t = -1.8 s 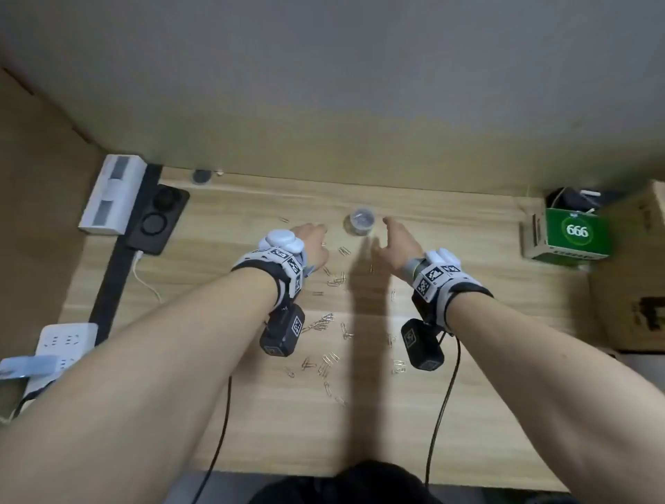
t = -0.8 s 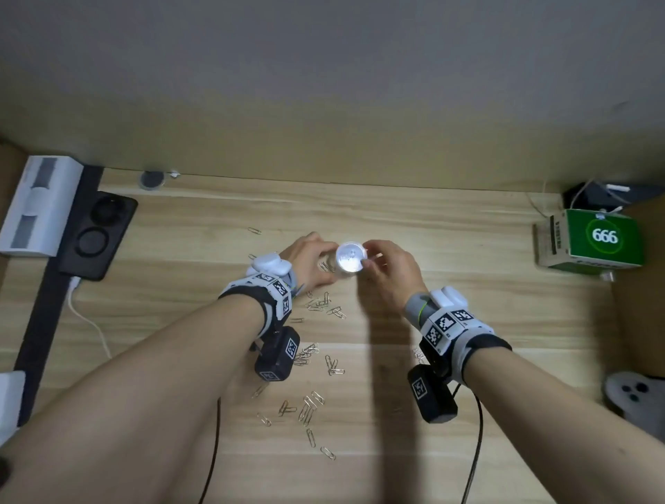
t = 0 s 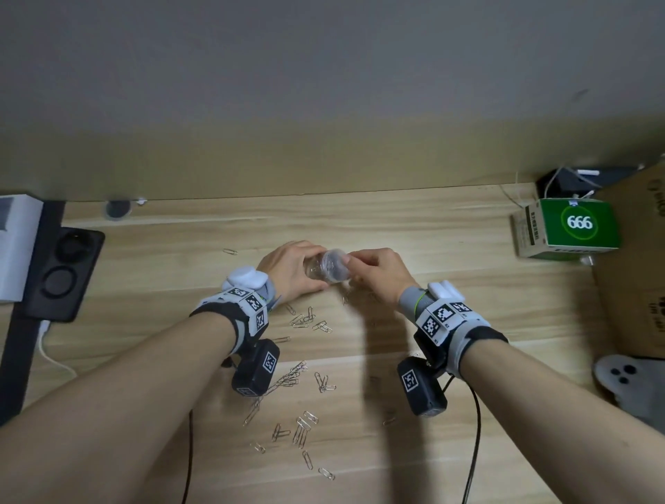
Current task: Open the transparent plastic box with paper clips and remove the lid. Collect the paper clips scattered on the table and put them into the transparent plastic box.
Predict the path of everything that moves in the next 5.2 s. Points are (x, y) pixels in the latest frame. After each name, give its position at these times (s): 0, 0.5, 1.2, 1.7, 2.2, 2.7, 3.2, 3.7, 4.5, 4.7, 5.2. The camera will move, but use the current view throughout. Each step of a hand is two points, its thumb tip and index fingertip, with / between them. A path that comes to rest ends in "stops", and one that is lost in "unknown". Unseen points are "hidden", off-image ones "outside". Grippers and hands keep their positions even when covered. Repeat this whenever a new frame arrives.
round transparent plastic box: (321, 267) (319, 270) (311, 268) (300, 240) stops
round clear plastic lid: (335, 266) (331, 269) (331, 259) (348, 246) (355, 246) stops
left hand: (329, 288)/(328, 256) (327, 288)/(321, 263) (317, 288)/(308, 262) (306, 257)/(296, 228) (269, 274)/(253, 236) (258, 330)/(266, 306) (247, 333)/(263, 324) (255, 299)/(263, 294) (290, 231)/(302, 220) (263, 237)/(275, 225) (237, 273)/(248, 262)
right hand: (343, 256)/(342, 266) (327, 276)/(334, 266) (333, 278)/(329, 241) (348, 257)/(356, 254) (325, 272)/(329, 267) (306, 297)/(304, 298) (329, 308)/(316, 303) (312, 283)/(311, 280) (337, 254)/(335, 253) (328, 244)/(324, 241) (310, 228)/(306, 235)

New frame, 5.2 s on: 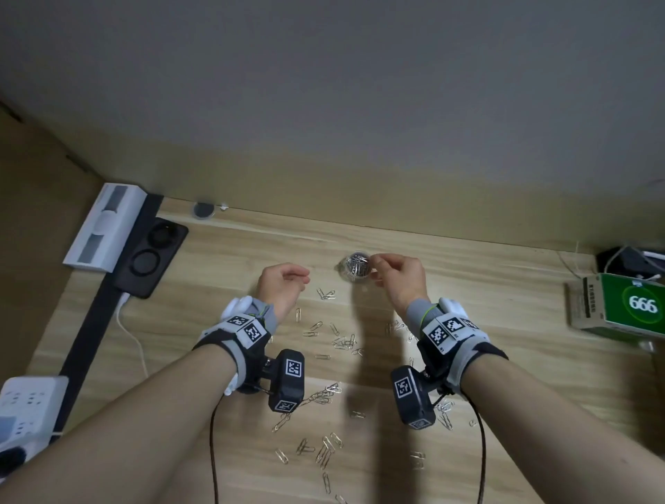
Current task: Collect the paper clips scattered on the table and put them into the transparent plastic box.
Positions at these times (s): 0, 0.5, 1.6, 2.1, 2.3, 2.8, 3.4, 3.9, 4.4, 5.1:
pile of metal paper clips: (324, 394) (324, 394) (324, 394) (332, 395) (347, 394) (345, 397) (348, 405) (348, 400) (324, 408) (321, 410)
left hand: (297, 283)/(309, 275) (293, 368)/(303, 358) (264, 434)/(269, 402) (323, 445)/(318, 398) (337, 438)/(338, 394) (285, 453)/(288, 408) (323, 436)/(312, 389) (335, 413)/(328, 411) (292, 392)/(287, 394) (326, 316)/(326, 317)
right hand: (372, 256)/(366, 261) (374, 355)/(371, 362) (332, 426)/(338, 427) (434, 442)/(463, 418) (439, 432)/(470, 411) (358, 454)/(367, 406) (364, 447)/(381, 409) (358, 427)/(363, 381) (333, 413)/(331, 405) (370, 332)/(376, 339)

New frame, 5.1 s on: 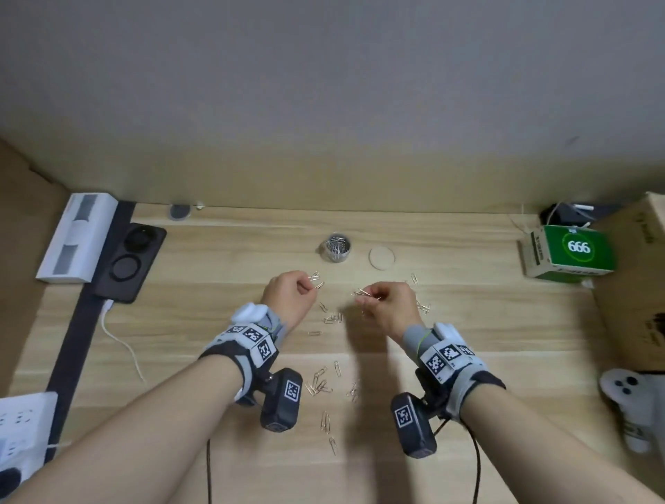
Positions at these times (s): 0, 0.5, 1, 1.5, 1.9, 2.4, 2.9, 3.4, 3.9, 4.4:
left hand: (314, 291)/(314, 292) (338, 244)/(336, 238) (292, 265)/(294, 258) (326, 254)/(326, 242) (324, 247)/(322, 243) (335, 239)/(333, 232) (329, 245)/(327, 243) (331, 242)/(336, 235) (337, 264)/(331, 256) (336, 289)/(331, 291)
right hand: (355, 300)/(362, 305) (352, 243)/(356, 242) (337, 242)/(334, 236) (366, 245)/(362, 243) (375, 253)/(370, 253) (376, 254)/(370, 252) (356, 251)/(350, 234) (358, 258)/(354, 239) (374, 261)/(368, 252) (406, 279)/(399, 271)

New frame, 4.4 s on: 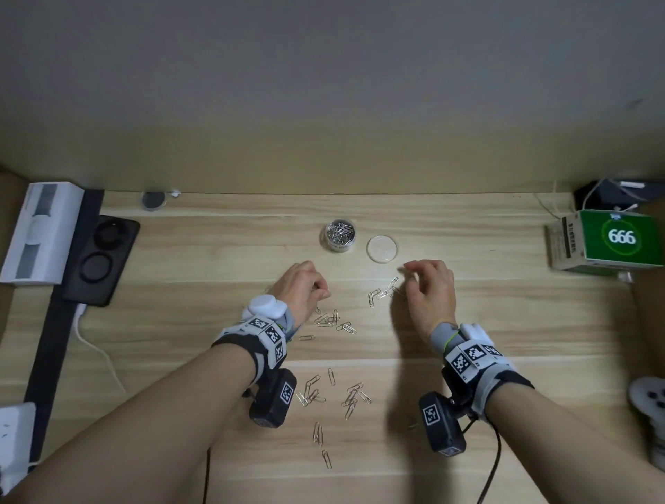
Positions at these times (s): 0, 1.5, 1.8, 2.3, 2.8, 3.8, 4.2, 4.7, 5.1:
pile of metal paper clips: (312, 393) (312, 393) (308, 370) (296, 366) (324, 350) stops
left hand: (330, 292)/(324, 294) (280, 333)/(283, 299) (292, 362)/(298, 329) (303, 379)/(296, 326) (320, 354)/(306, 344) (330, 257)/(327, 260) (347, 228)/(350, 223) (303, 227)/(313, 228) (289, 235)/(297, 236)
right hand: (411, 279)/(403, 270) (377, 352)/(387, 321) (317, 377)/(333, 331) (328, 358)/(329, 354) (368, 336)/(360, 343) (365, 278)/(359, 270) (375, 253)/(369, 251) (345, 218)/(341, 223) (341, 209)/(333, 215)

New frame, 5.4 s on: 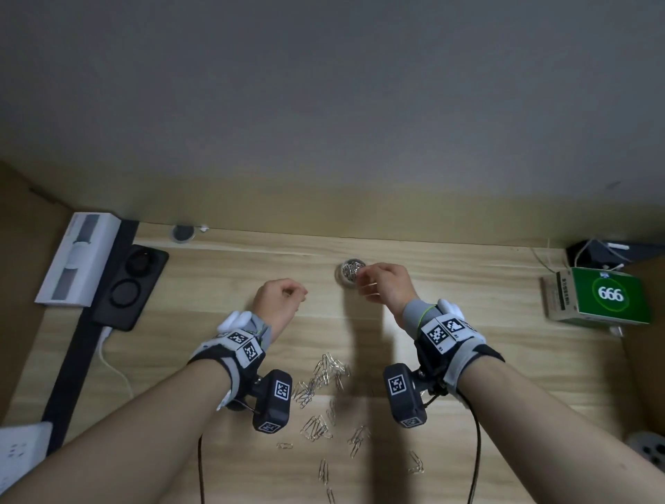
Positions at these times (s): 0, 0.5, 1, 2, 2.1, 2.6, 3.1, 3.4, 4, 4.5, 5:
pile of metal paper clips: (324, 379) (324, 379) (324, 379) (334, 387) (333, 388) (332, 398) (334, 394) (334, 394) (329, 386) (333, 387) (334, 399)
left hand: (302, 290)/(309, 294) (272, 365)/(277, 350) (273, 417)/(270, 376) (277, 469)/(279, 423) (280, 483)/(286, 434) (316, 495)/(335, 453) (282, 457)/(277, 440) (299, 439)/(292, 437) (327, 427)/(321, 396) (326, 421)/(316, 417) (324, 363)/(318, 371)
right hand: (366, 273)/(358, 274) (395, 354)/(386, 345) (354, 433)/(364, 383) (331, 476)/(340, 417) (339, 472)/(345, 416) (400, 456)/(408, 410) (341, 467)/(356, 441) (339, 434)/(360, 428) (342, 424)/(344, 405) (349, 418)/(348, 413) (355, 386)/(363, 382)

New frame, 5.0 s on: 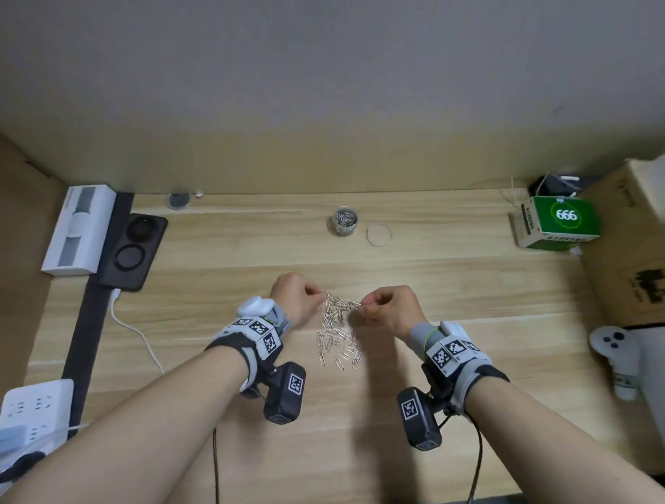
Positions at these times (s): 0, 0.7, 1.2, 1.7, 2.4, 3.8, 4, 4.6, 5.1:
left hand: (327, 296)/(322, 303) (349, 213)/(345, 209) (340, 208)/(341, 208) (326, 216)/(329, 213) (329, 340)/(318, 300) (336, 344)/(325, 338) (330, 336)/(321, 333) (312, 329)/(311, 329) (319, 311)/(317, 313)
right hand: (356, 313)/(363, 308) (370, 227)/(374, 224) (360, 215)/(363, 214) (344, 205)/(346, 209) (347, 333)/(358, 298) (354, 331)/(358, 331) (353, 327)/(354, 323) (343, 329)/(343, 315) (356, 305)/(359, 303)

